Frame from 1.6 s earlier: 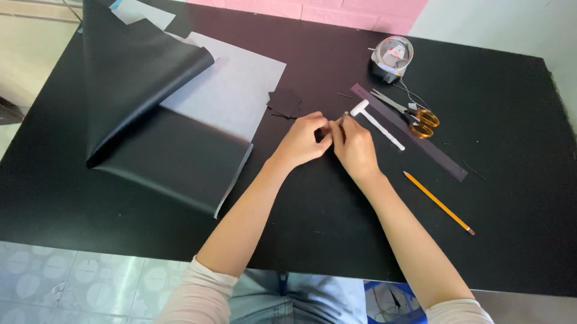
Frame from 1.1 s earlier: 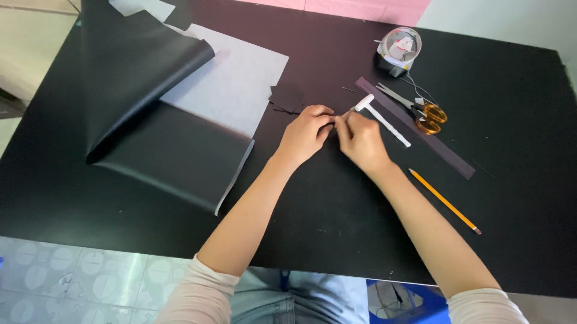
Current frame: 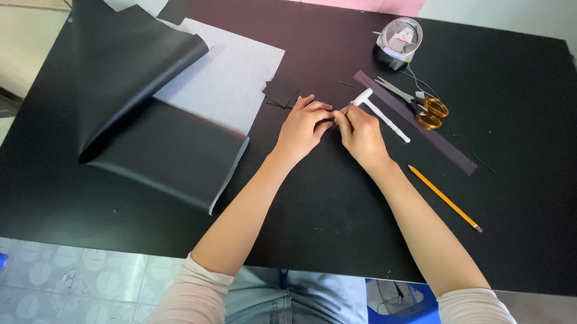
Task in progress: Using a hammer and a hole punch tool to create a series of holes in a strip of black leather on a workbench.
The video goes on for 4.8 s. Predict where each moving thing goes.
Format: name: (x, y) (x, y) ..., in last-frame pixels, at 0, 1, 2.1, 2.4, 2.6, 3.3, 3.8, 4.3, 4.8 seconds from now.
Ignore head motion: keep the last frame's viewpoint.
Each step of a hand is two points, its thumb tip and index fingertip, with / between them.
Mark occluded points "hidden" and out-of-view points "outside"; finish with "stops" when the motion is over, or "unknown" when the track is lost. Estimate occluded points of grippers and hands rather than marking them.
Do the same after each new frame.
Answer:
small white hammer: (380, 114) (380, 114) (377, 112) (385, 104) (391, 89) (370, 100) (356, 110) stops
metal hole punch: (344, 111) (348, 108) (339, 105) (338, 104) (330, 100) (331, 101) stops
left hand: (331, 122)/(334, 117) (350, 115)/(351, 109) (341, 117)/(343, 112) (340, 116)/(342, 111) (332, 112)/(334, 108) (335, 114)/(333, 111) stops
right hand: (333, 112)/(340, 123) (341, 121)/(347, 122) (391, 128)/(396, 125) (398, 119)/(402, 120) (399, 117)/(391, 112) (375, 128)/(372, 128) (366, 132)/(365, 137) (367, 130)/(363, 134) (364, 132)/(361, 138)

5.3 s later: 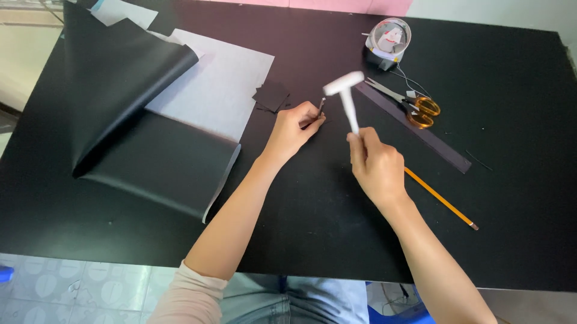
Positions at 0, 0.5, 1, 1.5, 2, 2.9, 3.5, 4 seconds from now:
small white hammer: (350, 111) (358, 105) (349, 107) (370, 102) (373, 114) (377, 119) stops
metal hole punch: (321, 109) (321, 109) (320, 108) (322, 110) (333, 122) (338, 128) (353, 122) (349, 126)
left hand: (325, 120)/(321, 118) (324, 120)/(321, 117) (323, 120)/(320, 118) (321, 117)/(321, 115) (338, 133)/(335, 130) (329, 138)/(335, 132) stops
right hand: (355, 135)/(352, 142) (362, 135)/(355, 138) (364, 134)/(356, 139) (382, 121)/(376, 128) (375, 118)/(375, 115) (331, 127)/(334, 137) (350, 115)/(344, 128) (349, 116)/(344, 129)

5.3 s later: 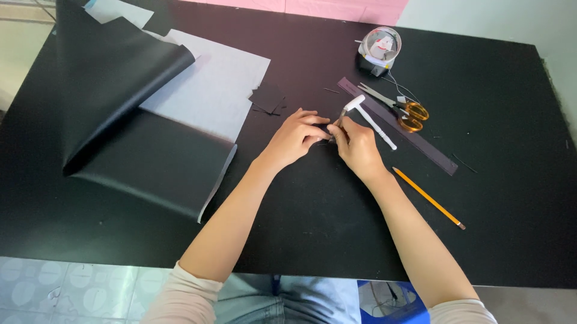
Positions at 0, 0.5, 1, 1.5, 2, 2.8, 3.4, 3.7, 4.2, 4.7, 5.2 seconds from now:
small white hammer: (371, 121) (371, 121) (371, 121) (369, 119) (350, 106) (342, 107) (340, 113) (350, 110) (354, 106) (353, 105) (345, 109)
metal hole punch: (339, 124) (340, 122) (335, 125) (334, 127) (314, 110) stops
left hand: (322, 137)/(326, 139) (321, 127)/(330, 127) (337, 129)/(335, 123) (331, 139)/(331, 133) (314, 119)/(312, 117) stops
right hand: (326, 127)/(334, 135) (328, 126)/(336, 138) (323, 137)/(331, 136) (378, 133)/(386, 132) (361, 129)/(361, 131) (355, 137)/(351, 140) (356, 134)/(349, 134) (362, 132)/(361, 127) (368, 133)/(359, 130) (358, 136)/(354, 139) (355, 138)/(349, 142)

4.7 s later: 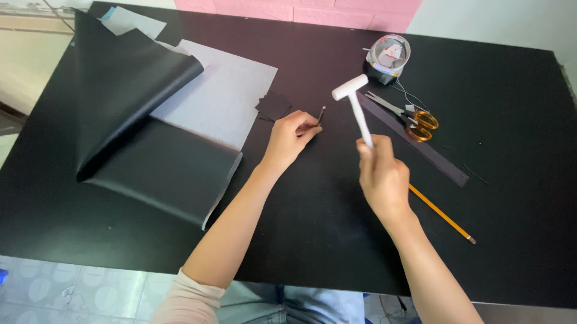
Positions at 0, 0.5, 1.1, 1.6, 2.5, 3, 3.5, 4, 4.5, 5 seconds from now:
small white hammer: (360, 116) (351, 120) (344, 124) (352, 120) (371, 116) (377, 131) stops
metal hole punch: (320, 117) (321, 119) (321, 120) (321, 119) (322, 119) (342, 137) (353, 142) (356, 141) (370, 140) (362, 145)
left hand: (320, 127)/(320, 123) (321, 127)/(320, 124) (321, 127)/(320, 123) (321, 128)/(321, 123) (321, 130)/(322, 124) (340, 149)/(340, 145) (334, 149)/(345, 149) (340, 153)/(347, 151) stops
right hand: (364, 147)/(361, 149) (361, 149)/(355, 152) (356, 150)/(354, 154) (358, 148)/(356, 151) (379, 135)/(378, 142) (358, 135)/(369, 127) (340, 145)/(349, 155) (345, 142)/(352, 157) (367, 133)/(357, 149) (356, 138)/(353, 151)

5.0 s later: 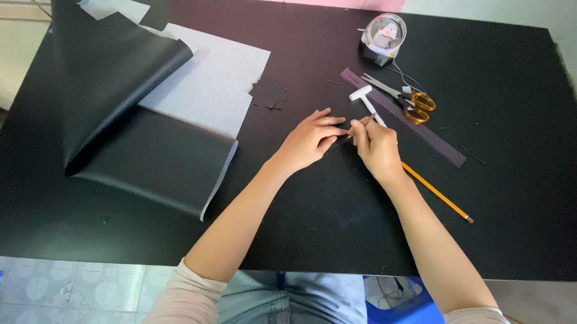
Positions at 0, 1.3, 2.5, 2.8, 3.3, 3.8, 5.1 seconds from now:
small white hammer: (372, 111) (372, 111) (372, 111) (378, 113) (385, 100) (376, 100) (350, 114)
metal hole punch: (360, 128) (357, 124) (341, 124) (347, 126) (332, 117) (326, 111) (328, 113)
left hand: (335, 138)/(345, 135) (335, 135)/(340, 129) (345, 129)/(344, 122) (345, 135)/(347, 129) (333, 126)/(334, 122) (326, 121)/(328, 117) (326, 122)/(327, 116)
right hand: (353, 121)/(350, 135) (336, 129)/(351, 140) (390, 118)/(388, 107) (391, 124)/(394, 121) (397, 120)/(396, 120) (391, 118)/(384, 114) (364, 130)/(363, 127)

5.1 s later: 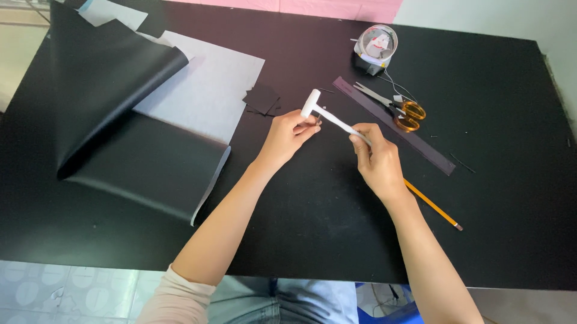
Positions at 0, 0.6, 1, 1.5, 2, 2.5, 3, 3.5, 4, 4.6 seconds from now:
small white hammer: (336, 121) (335, 125) (337, 123) (351, 110) (348, 112) (338, 120) (357, 107) (347, 110) (341, 114) (344, 111)
right hand: (352, 137)/(352, 134) (351, 136)/(350, 134) (356, 136)/(354, 132) (366, 134)/(362, 130) (363, 138)/(362, 133) (361, 140)/(358, 143) (367, 140)/(364, 140) (361, 141)/(356, 142) stops

